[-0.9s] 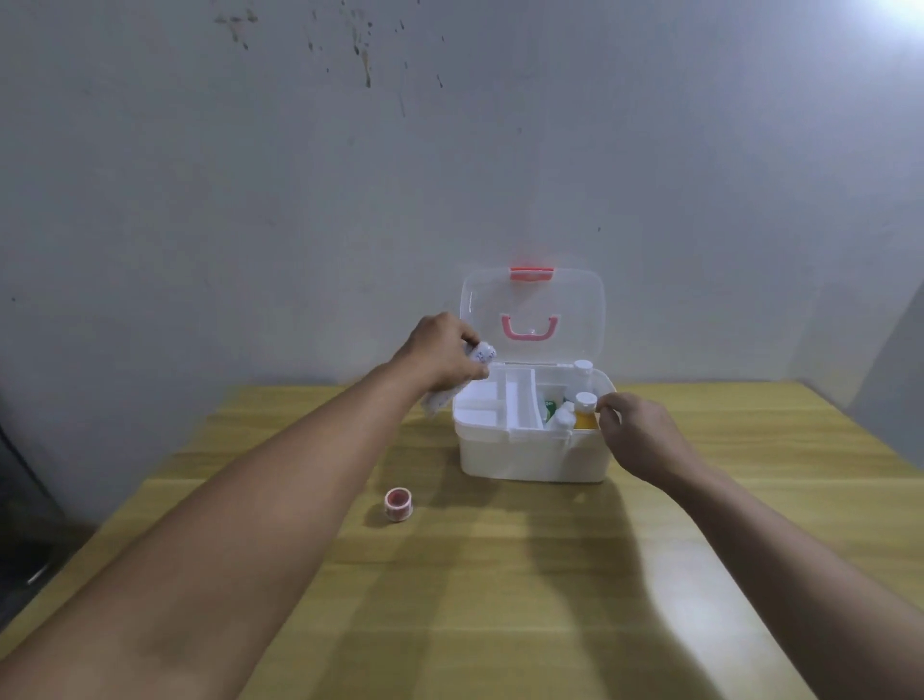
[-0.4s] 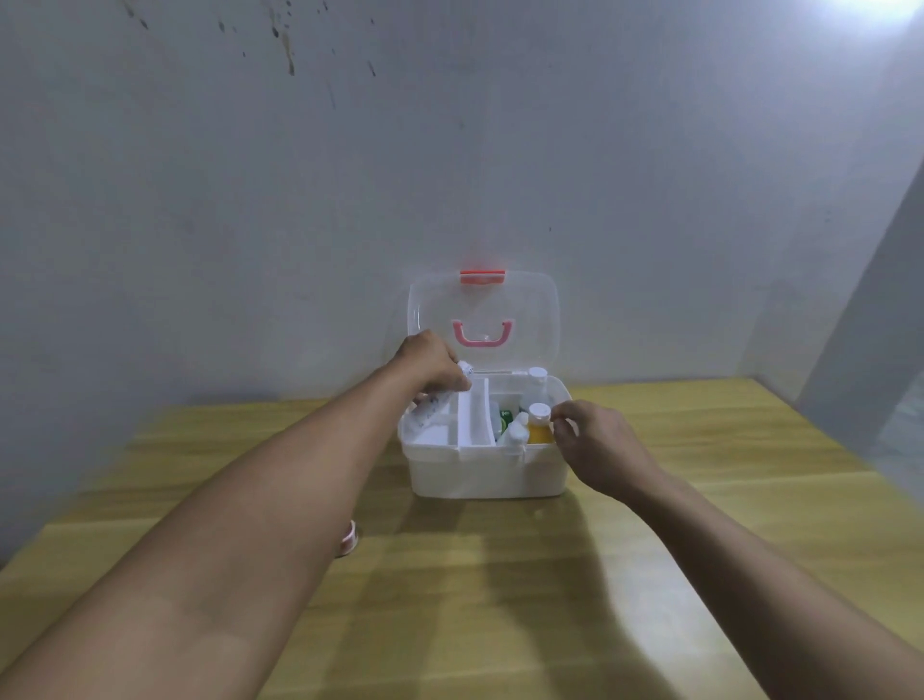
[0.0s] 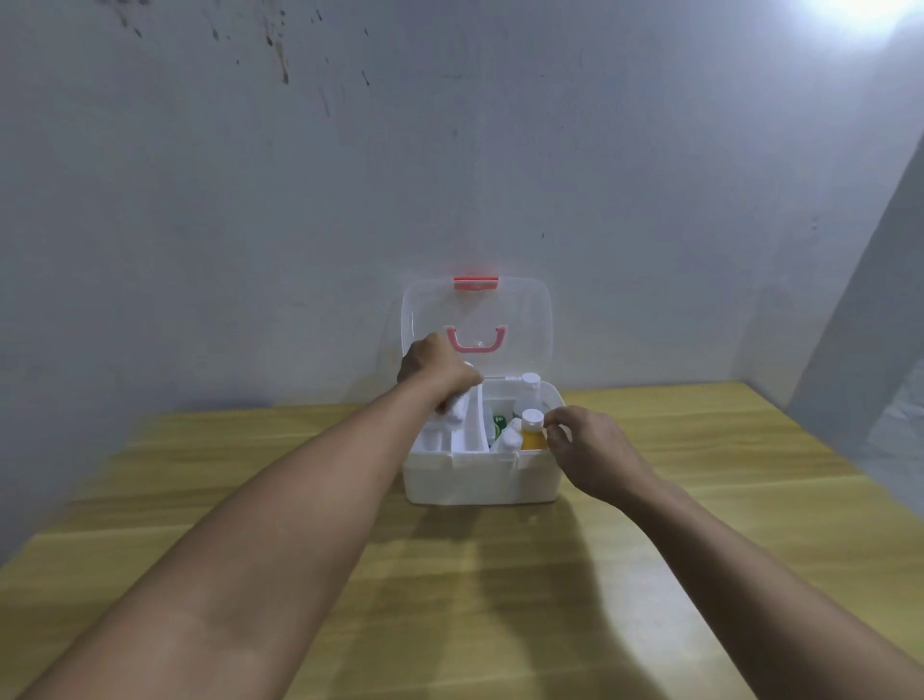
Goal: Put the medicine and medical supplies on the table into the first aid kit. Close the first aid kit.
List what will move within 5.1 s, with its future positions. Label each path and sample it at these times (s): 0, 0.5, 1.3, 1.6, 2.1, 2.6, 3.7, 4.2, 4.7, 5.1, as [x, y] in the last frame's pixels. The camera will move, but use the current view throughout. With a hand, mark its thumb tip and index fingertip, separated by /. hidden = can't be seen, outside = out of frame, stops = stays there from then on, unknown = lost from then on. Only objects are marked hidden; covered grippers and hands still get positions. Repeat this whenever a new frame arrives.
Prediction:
short white wrapped gauze roll: [424, 413] [439, 398] [424, 403] [424, 403] [424, 403] [424, 403] [424, 403] [424, 403] [424, 403] hidden
red and white medical tape roll: [337, 544] [337, 544] [337, 544] [345, 526] [415, 411] [434, 438] stops
red and white medical tape roll: hidden hidden [290, 568] hidden hidden hidden [411, 431] stops
left hand: [481, 379]/[458, 375] [432, 401]/[440, 394] [305, 585]/[308, 521] [351, 537]/[352, 514] [424, 417]/[422, 398] [418, 427]/[445, 412] [399, 364]/[400, 361] [420, 313]/[430, 319] [401, 340]/[409, 345] [436, 415]/[418, 409]
right hand: [556, 420]/[543, 423] [556, 419]/[545, 424] [554, 426]/[544, 437] [553, 425]/[541, 430] [553, 424]/[543, 432] [553, 423]/[542, 429] [557, 410]/[552, 382] [549, 351]/[563, 335] [581, 346]/[561, 356] [558, 405]/[549, 403]

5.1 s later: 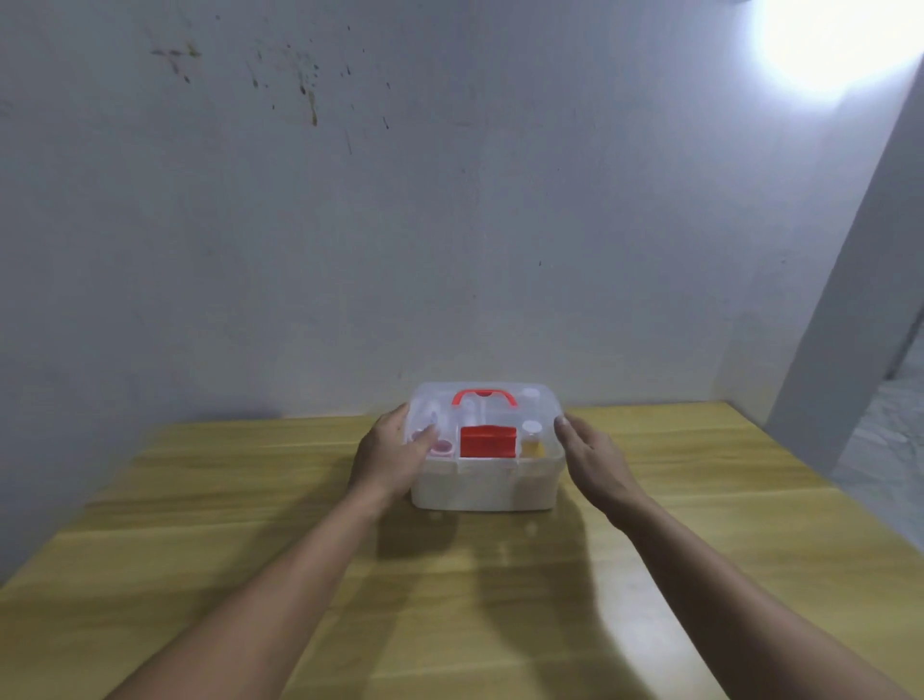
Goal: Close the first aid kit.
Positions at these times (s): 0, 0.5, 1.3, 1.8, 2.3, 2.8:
translucent first aid kit with red latch: [485, 449] [484, 448] [487, 448] [486, 442] [478, 411] [475, 402]
left hand: [444, 422]/[426, 418] [446, 437]/[438, 395] [487, 466]/[443, 391] [466, 467]/[446, 388] [453, 431]/[440, 365] [450, 421]/[436, 354]
right hand: [554, 415]/[546, 415] [501, 433]/[493, 439] [502, 466]/[506, 402] [527, 455]/[523, 387] [514, 423]/[512, 364] [508, 413]/[508, 354]

